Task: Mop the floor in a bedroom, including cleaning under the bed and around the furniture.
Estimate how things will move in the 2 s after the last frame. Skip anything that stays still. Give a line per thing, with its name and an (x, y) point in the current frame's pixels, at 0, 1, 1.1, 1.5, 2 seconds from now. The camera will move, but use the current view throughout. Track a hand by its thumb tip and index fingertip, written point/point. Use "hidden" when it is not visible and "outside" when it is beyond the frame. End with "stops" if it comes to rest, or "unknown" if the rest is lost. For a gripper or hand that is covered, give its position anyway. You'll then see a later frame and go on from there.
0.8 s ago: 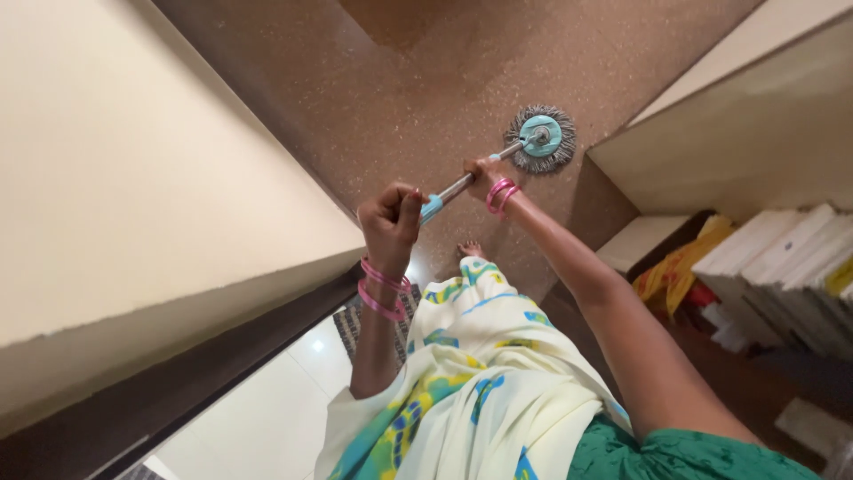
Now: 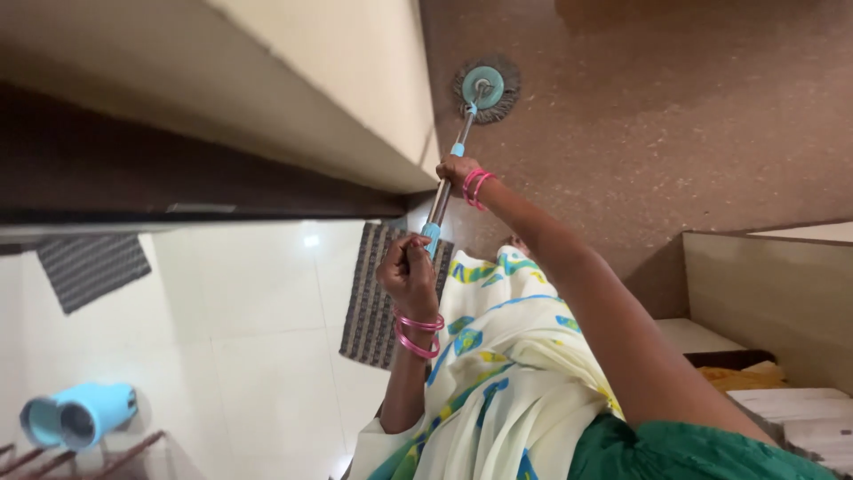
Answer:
spin mop with turquoise head and metal handle: (458, 148) (500, 153) (529, 135) (681, 125) (754, 181)
left hand: (417, 241)/(426, 241) (454, 242)/(466, 254) (473, 216)/(483, 225) (606, 158)/(609, 168) (698, 170)/(690, 183)
right hand: (446, 180)/(445, 177) (477, 181)/(483, 176) (500, 168)/(504, 165) (624, 161)/(626, 152) (678, 199)/(686, 199)

